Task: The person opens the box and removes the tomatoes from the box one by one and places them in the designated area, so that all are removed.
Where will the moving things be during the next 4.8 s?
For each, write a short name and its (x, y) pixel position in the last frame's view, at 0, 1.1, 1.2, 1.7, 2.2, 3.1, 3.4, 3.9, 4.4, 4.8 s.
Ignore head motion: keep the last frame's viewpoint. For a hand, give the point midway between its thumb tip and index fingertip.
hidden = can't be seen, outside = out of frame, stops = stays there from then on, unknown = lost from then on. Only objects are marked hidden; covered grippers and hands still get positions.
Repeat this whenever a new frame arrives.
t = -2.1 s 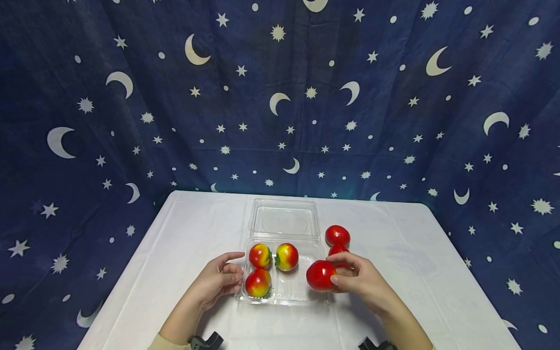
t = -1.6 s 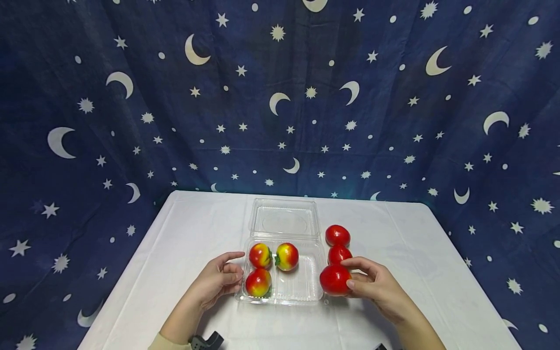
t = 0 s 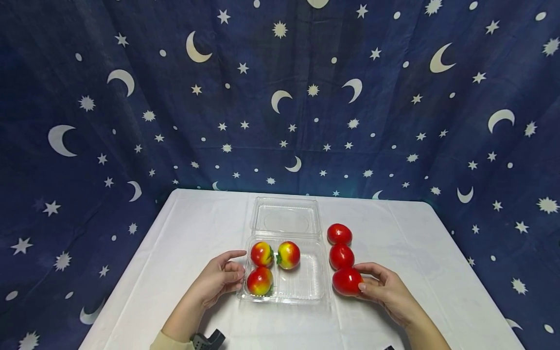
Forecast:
right hand: (357, 276) (362, 279) (363, 278) (361, 279) (362, 279) (361, 278) (364, 278) (372, 269) (370, 258) (357, 250)

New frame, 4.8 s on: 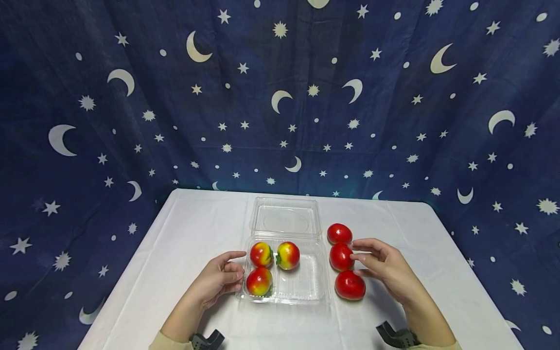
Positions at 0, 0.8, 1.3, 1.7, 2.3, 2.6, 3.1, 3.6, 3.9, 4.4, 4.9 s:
right hand: (357, 250) (322, 249) (310, 249) (305, 249) (296, 250) (292, 252) (286, 255) (284, 257) (284, 257) (285, 257) (290, 253)

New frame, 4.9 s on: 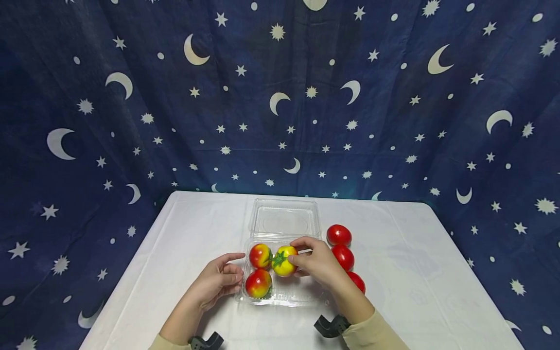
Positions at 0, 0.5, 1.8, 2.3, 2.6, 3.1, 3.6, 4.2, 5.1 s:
yellow-red tomato with green stem: (285, 261) (291, 258) (330, 242) (342, 238) (346, 236) (353, 234) (361, 235) (365, 238) (366, 242)
right hand: (289, 254) (296, 251) (338, 237) (353, 232) (357, 231) (366, 228) (372, 230) (377, 233) (379, 240)

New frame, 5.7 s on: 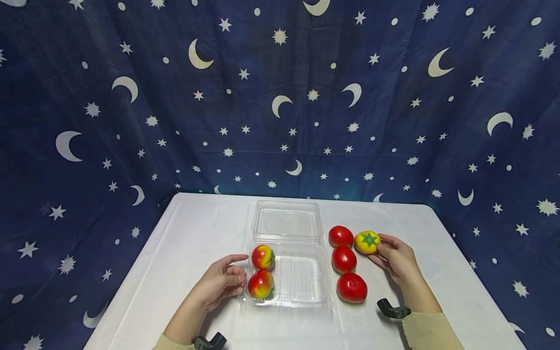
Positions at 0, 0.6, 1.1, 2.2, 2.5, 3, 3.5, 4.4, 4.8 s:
right hand: (382, 241) (383, 241) (385, 242) (391, 234) (384, 232) (363, 234) (332, 241) (297, 255) (288, 262)

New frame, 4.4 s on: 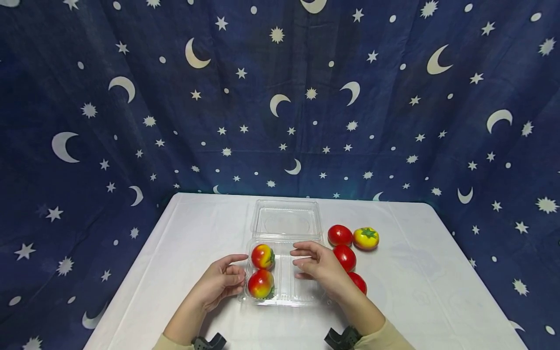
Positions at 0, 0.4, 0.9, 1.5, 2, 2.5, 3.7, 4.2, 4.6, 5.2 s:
yellow-red tomato with green stem: (261, 284) (261, 284) (261, 284) (261, 284) (261, 284) (261, 284) (260, 285) (261, 284) (261, 283) (268, 273)
right hand: (296, 255) (287, 261) (278, 268) (270, 272) (268, 275) (267, 277) (265, 282) (267, 282) (267, 279) (274, 269)

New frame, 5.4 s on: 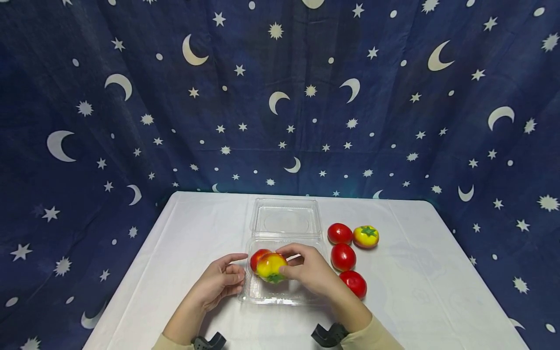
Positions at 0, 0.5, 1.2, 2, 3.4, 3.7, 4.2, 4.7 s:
yellow-red tomato with green stem: (272, 268) (283, 259) (303, 253) (337, 250) (368, 255) (371, 258) stops
right hand: (278, 264) (291, 255) (311, 249) (346, 244) (380, 251) (382, 254) stops

